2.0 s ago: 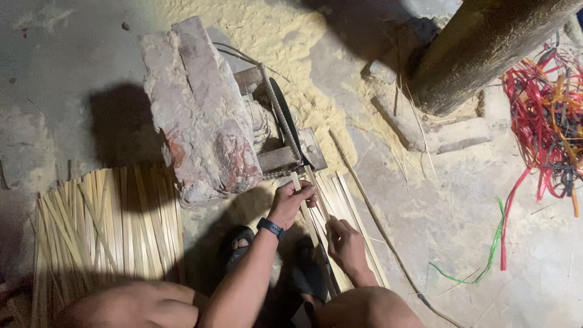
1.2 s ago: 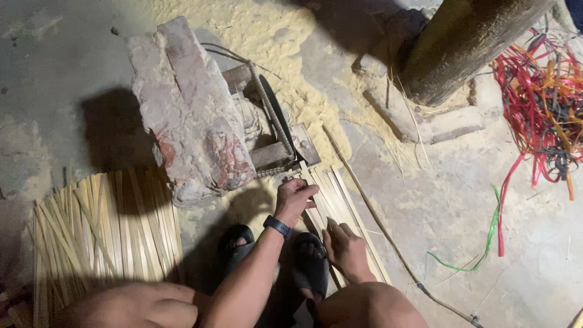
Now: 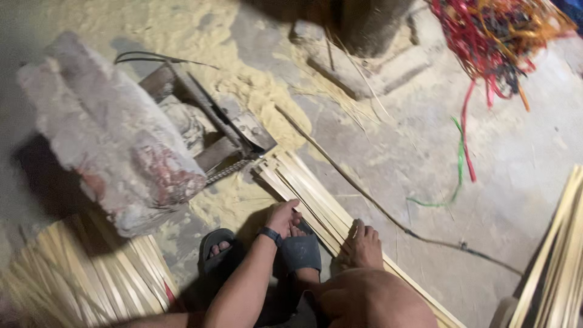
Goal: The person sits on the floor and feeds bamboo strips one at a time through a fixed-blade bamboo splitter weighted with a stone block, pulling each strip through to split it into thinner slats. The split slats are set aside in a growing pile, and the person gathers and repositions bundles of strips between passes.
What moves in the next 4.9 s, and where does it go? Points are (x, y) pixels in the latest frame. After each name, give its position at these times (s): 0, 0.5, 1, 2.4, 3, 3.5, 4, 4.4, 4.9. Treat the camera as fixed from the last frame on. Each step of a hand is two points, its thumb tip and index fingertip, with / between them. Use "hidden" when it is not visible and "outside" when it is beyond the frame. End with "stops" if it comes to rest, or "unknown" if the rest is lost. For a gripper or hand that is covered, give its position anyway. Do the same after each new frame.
bundle of long bamboo slats: (355, 246) (402, 298) (420, 304) outside outside outside outside outside hidden
left hand: (300, 198)/(300, 203) (314, 202)/(311, 207) (352, 241)/(356, 193) outside outside (368, 325)/(383, 290) (347, 301)/(346, 269) (321, 282)/(330, 253) outside
right hand: (340, 253)/(358, 220) (352, 259)/(364, 239) (367, 263)/(380, 248) outside outside outside outside outside (327, 272)/(319, 264)

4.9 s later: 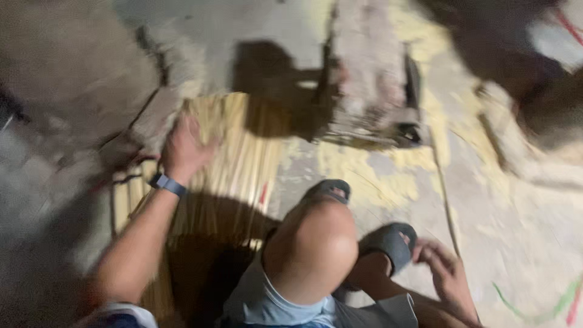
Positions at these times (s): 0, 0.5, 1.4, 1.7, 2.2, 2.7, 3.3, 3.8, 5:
bundle of short bamboo strips: (196, 164) (196, 164) (191, 160) (180, 154) (192, 132) (200, 106) (491, 98) outside (494, 266)
single long bamboo strip: hidden hidden hidden hidden (203, 154) (225, 150) (259, 145) stops
left hand: (220, 136)/(196, 117) (192, 158)/(142, 149) (193, 163)/(187, 164) (186, 163)/(158, 149) (189, 157)/(175, 141) (199, 145)/(194, 120) (367, 206)/(386, 139) outside (501, 306)/(519, 292)
right hand: (425, 252)/(416, 245) (414, 250)/(406, 249) (410, 244)/(396, 248) (423, 262)/(410, 262) (433, 272)/(419, 270) (455, 268)/(451, 247) (435, 136)/(448, 112) outside (572, 323)/outside

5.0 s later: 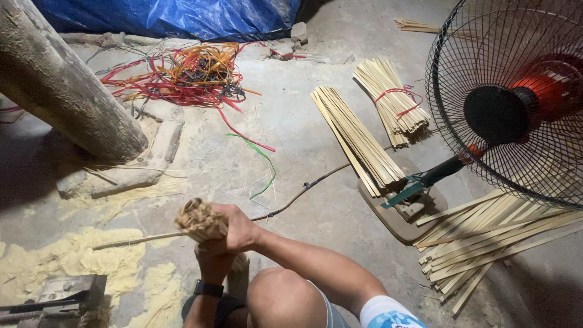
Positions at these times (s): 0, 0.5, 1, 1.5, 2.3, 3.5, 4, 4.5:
bundle of short bamboo strips: (211, 232) (141, 240) (183, 287) (170, 299) (148, 305) (148, 306) (164, 303) (141, 309)
left hand: (236, 238)/(223, 226) (207, 247)/(203, 233) (158, 278)/(162, 269) (134, 293)/(136, 286) (103, 311)/(104, 301) (102, 305)/(104, 303) (114, 303)/(120, 297) (99, 307)/(100, 303)
right hand: (204, 247)/(197, 223) (223, 279)/(211, 240) (244, 321)/(233, 305) (170, 293)/(166, 281) (127, 294)/(107, 287) (113, 288)/(107, 286) (100, 292)/(95, 289) (115, 289)/(110, 286)

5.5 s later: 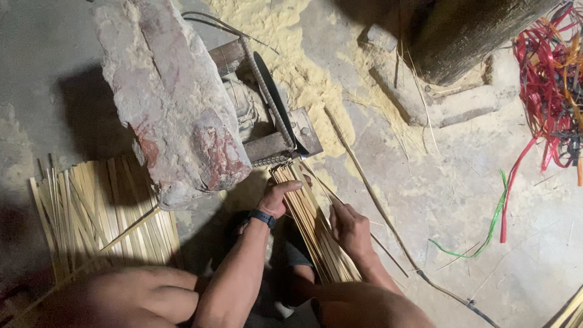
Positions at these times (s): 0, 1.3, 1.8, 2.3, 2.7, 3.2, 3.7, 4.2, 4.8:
right hand: (332, 207)/(329, 197) (322, 212)/(322, 209) (324, 195)/(325, 186) (327, 191)/(327, 181) (331, 203)/(330, 196) (319, 183)/(318, 176) (320, 211)/(320, 207) (322, 206)/(322, 199) (305, 173)/(310, 163)

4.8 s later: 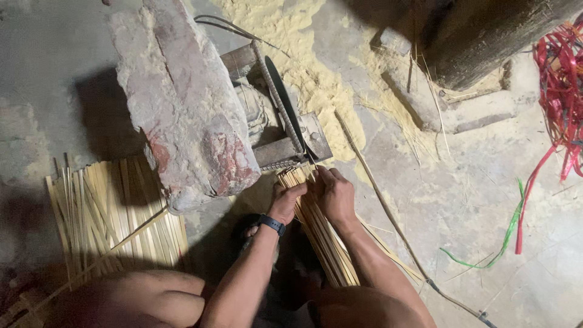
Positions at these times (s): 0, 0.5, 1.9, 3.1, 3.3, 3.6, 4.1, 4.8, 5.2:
right hand: (315, 180)/(319, 169) (332, 200)/(331, 194) (319, 181)/(321, 180) (337, 202)/(339, 189) (332, 211)/(328, 203) (319, 187)/(320, 170) (337, 215)/(332, 212) (320, 179)/(324, 191) (339, 213)/(334, 210)

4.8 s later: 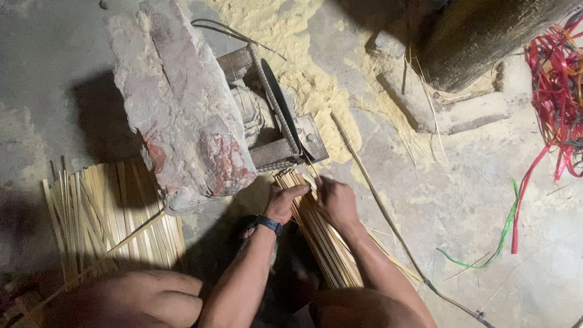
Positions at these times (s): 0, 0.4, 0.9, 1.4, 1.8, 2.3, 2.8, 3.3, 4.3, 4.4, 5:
right hand: (316, 180)/(320, 192) (335, 213)/(331, 211) (316, 177)/(315, 178) (328, 214)/(326, 210) (319, 185)/(318, 174) (331, 211)/(330, 198) (332, 200)/(328, 197) (327, 191)/(325, 189) (330, 195)/(325, 188) (337, 206)/(342, 192) (329, 197)/(326, 189)

